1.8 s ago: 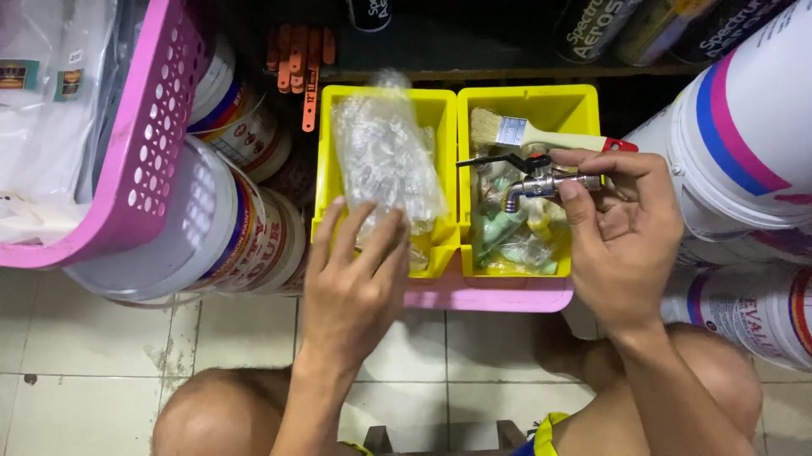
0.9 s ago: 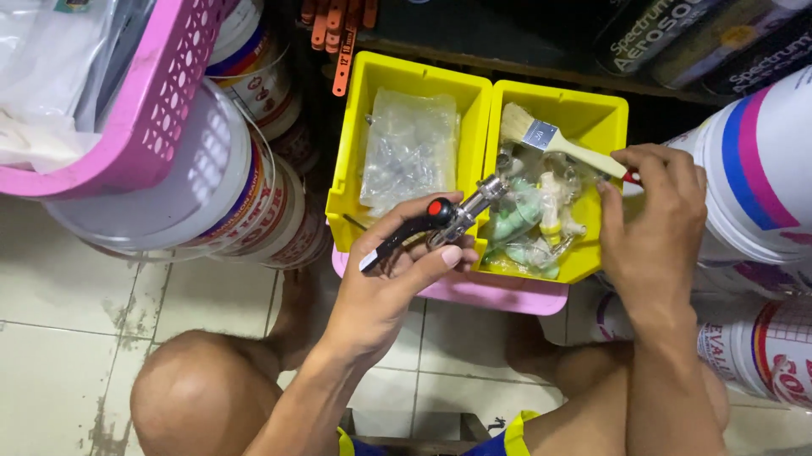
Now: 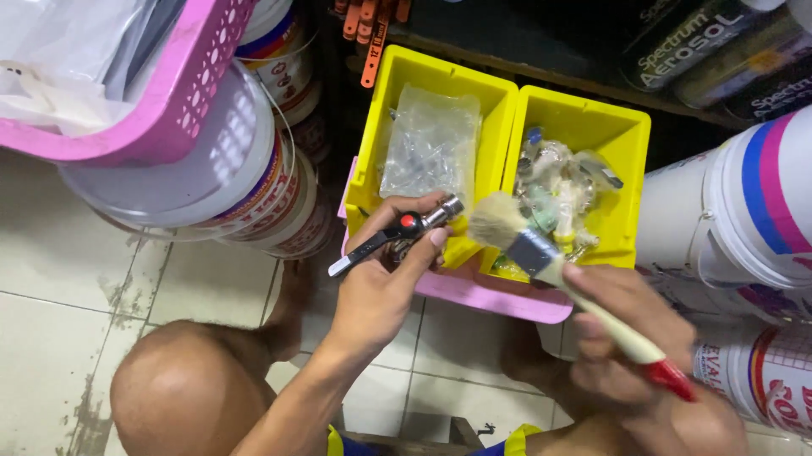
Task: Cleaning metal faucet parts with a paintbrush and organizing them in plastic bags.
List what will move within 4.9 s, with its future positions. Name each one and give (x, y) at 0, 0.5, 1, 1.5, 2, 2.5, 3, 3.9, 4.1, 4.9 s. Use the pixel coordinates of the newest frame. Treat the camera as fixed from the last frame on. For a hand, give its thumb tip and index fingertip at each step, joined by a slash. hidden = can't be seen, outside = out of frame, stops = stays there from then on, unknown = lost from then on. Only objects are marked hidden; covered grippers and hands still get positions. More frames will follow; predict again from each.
metal faucet with black lever: (414, 228) (410, 223) (411, 225) (418, 231) (418, 233) (407, 247) (412, 258) (443, 237) (440, 242) (434, 249)
paintbrush with red-tipped cream handle: (567, 284) (527, 293) (531, 300) (542, 326) (545, 331) (536, 348) (542, 339) (561, 318) (540, 313) (529, 321)
left hand: (441, 232)/(441, 210) (436, 225)/(445, 200) (441, 228)/(449, 205) (448, 234)/(457, 211) (447, 245)/(453, 221) (432, 255)/(438, 231) (439, 269)/(444, 248) (472, 241)/(468, 230) (473, 246)/(471, 232) (467, 249)/(463, 236)
right hand: (590, 320)/(573, 275) (525, 313)/(516, 282) (528, 323)/(515, 280) (517, 314)/(515, 283) (517, 303)/(499, 279) (512, 338)/(488, 317) (514, 318)/(508, 297) (536, 297)/(529, 277) (515, 289)/(508, 268) (509, 308)/(505, 286)

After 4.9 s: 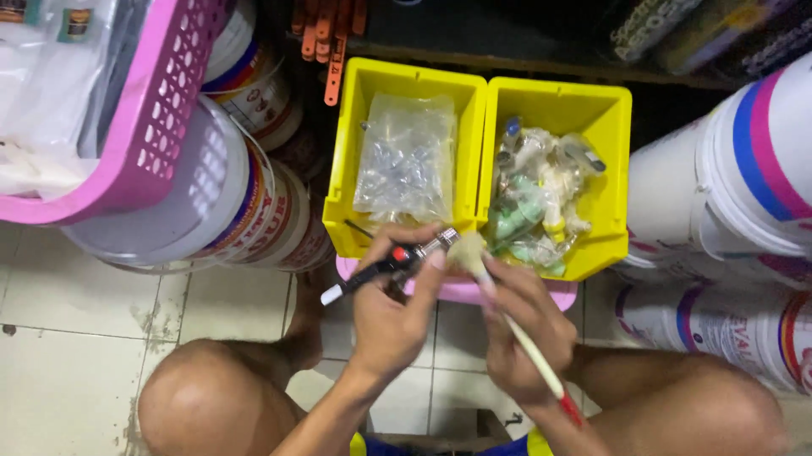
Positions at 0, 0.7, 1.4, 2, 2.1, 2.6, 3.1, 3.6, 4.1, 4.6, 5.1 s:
paintbrush with red-tipped cream handle: (509, 320) (515, 325) (515, 334) (515, 334) (517, 340) (514, 338) (513, 336) (541, 297) (533, 317) (539, 320) (534, 316)
left hand: (438, 255)/(435, 241) (432, 248)/(431, 241) (436, 260)/(434, 246) (436, 254)/(436, 248) (439, 258)/(438, 250) (441, 262)/(437, 256) (440, 262)/(437, 256) (439, 265)/(444, 249) stops
right hand: (488, 310)/(484, 287) (498, 315)/(484, 289) (501, 329)/(482, 299) (512, 337)/(482, 297) (513, 346)/(485, 307) (509, 340)/(482, 303) (508, 337)/(481, 301) (532, 300)/(525, 272) (526, 321)/(516, 294) stops

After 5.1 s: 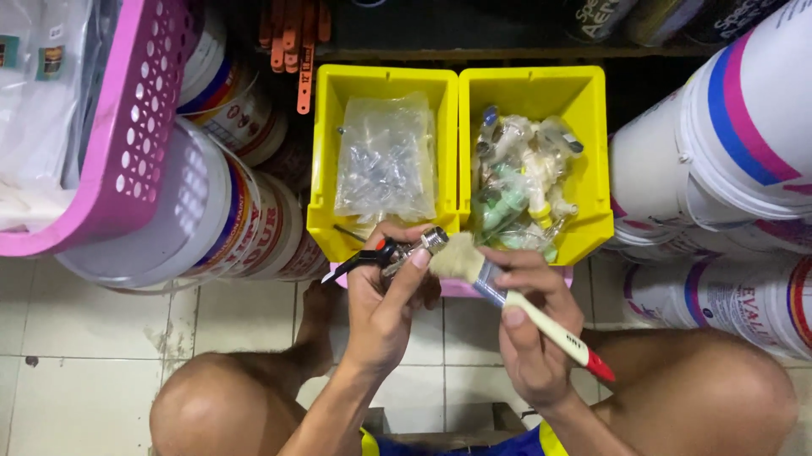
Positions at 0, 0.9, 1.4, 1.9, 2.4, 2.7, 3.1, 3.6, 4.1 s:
paintbrush with red-tipped cream handle: (515, 303) (523, 303) (510, 314) (513, 320) (512, 320) (512, 321) (516, 328) (507, 324) (514, 325)
right hand: (508, 310)/(500, 284) (515, 311)/(517, 286) (489, 303)/(472, 297) (489, 311)/(474, 301) (487, 322)/(475, 305) (486, 317)/(474, 300) (495, 320)/(481, 313) (486, 322)/(471, 305) (490, 308)/(475, 304)

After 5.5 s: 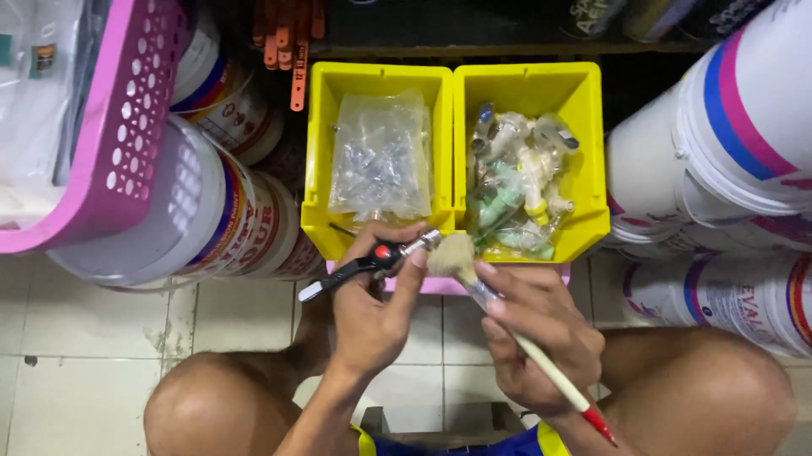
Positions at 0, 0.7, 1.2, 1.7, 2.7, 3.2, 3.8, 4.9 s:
metal faucet with black lever: (387, 257) (379, 253) (377, 259) (386, 264) (434, 280) (431, 284) (418, 279) (403, 253)
paintbrush with red-tipped cream handle: (513, 329) (509, 319) (507, 315) (510, 312) (540, 314) (541, 320) (539, 337) (545, 338)
left hand: (419, 252)/(419, 241) (412, 249)/(410, 238) (414, 253)/(409, 242) (424, 256)/(417, 236) (435, 257)/(437, 254) (430, 264)/(439, 257) (439, 273)/(431, 258) (436, 257)/(429, 239)
right hand: (491, 322)/(491, 308) (475, 300)/(471, 287) (485, 303)/(468, 277) (495, 307)/(483, 281) (512, 303)/(492, 281) (522, 313)/(502, 286) (519, 328)/(502, 300) (527, 326)/(508, 295)

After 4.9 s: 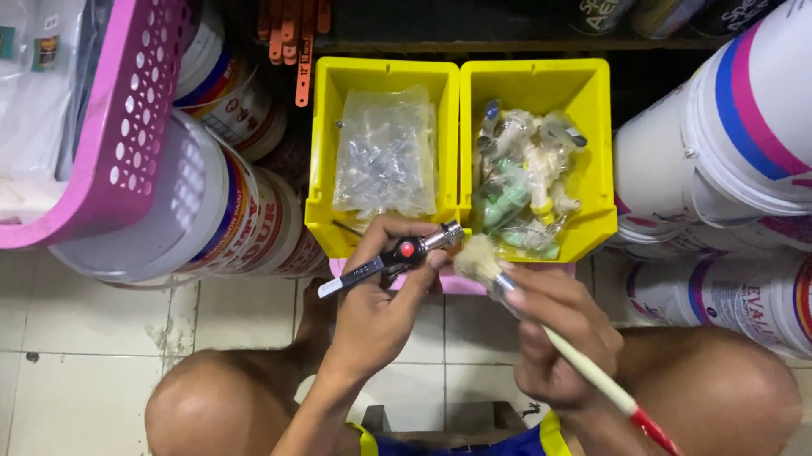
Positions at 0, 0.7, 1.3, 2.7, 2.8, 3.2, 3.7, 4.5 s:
metal faucet with black lever: (407, 251) (406, 246) (395, 238) (396, 240) (393, 242) (395, 236) (388, 232) (393, 260)
paintbrush with red-tipped cream handle: (552, 337) (533, 325) (513, 324) (523, 334) (514, 322) (524, 323) stops
left hand: (441, 255)/(433, 237) (432, 261)/(445, 235) (415, 252)/(428, 235) (409, 249)/(422, 239) (410, 250)/(423, 238) (409, 240)/(425, 235) (400, 233)/(416, 229) (412, 269)/(421, 249)
right hand: (533, 325)/(514, 294) (514, 319)/(499, 287) (497, 319)/(477, 288) (504, 322)/(486, 295) (497, 319)/(484, 289) (513, 318)/(494, 288) (498, 305)/(484, 275) (519, 318)/(523, 293)

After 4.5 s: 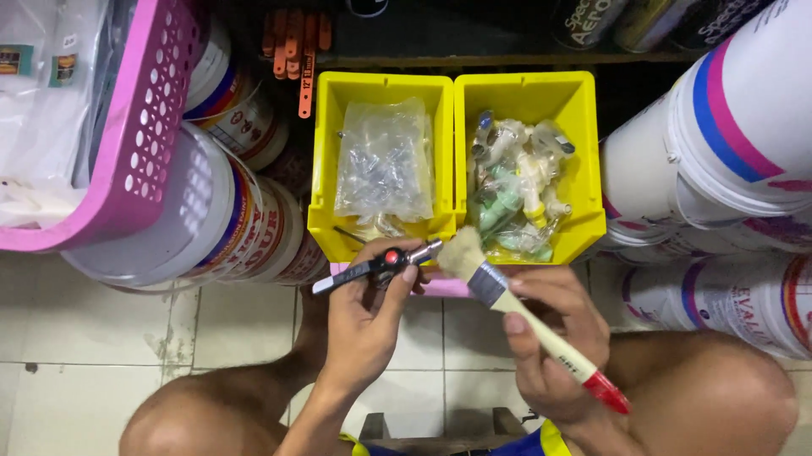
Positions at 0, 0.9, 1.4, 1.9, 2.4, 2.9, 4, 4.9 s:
metal faucet with black lever: (393, 260) (380, 255) (402, 254) (419, 248) (410, 248) (424, 253) (397, 258) (465, 348)
paintbrush with red-tipped cream handle: (519, 312) (502, 314) (512, 307) (531, 300) (509, 306) (512, 312) (502, 304) (513, 283)
left hand: (411, 268)/(419, 248) (393, 255)/(406, 242) (425, 260)/(426, 239) (427, 270)/(435, 230) (416, 270)/(422, 232) (429, 274)/(437, 232) (394, 269)/(414, 236) (464, 354)/(438, 351)
right hand: (513, 312)/(517, 289) (491, 318)/(492, 297) (516, 326)/(517, 282) (544, 306)/(533, 271) (520, 317)/(515, 284) (521, 323)/(516, 288) (513, 322)/(509, 294) (519, 279)/(508, 260)

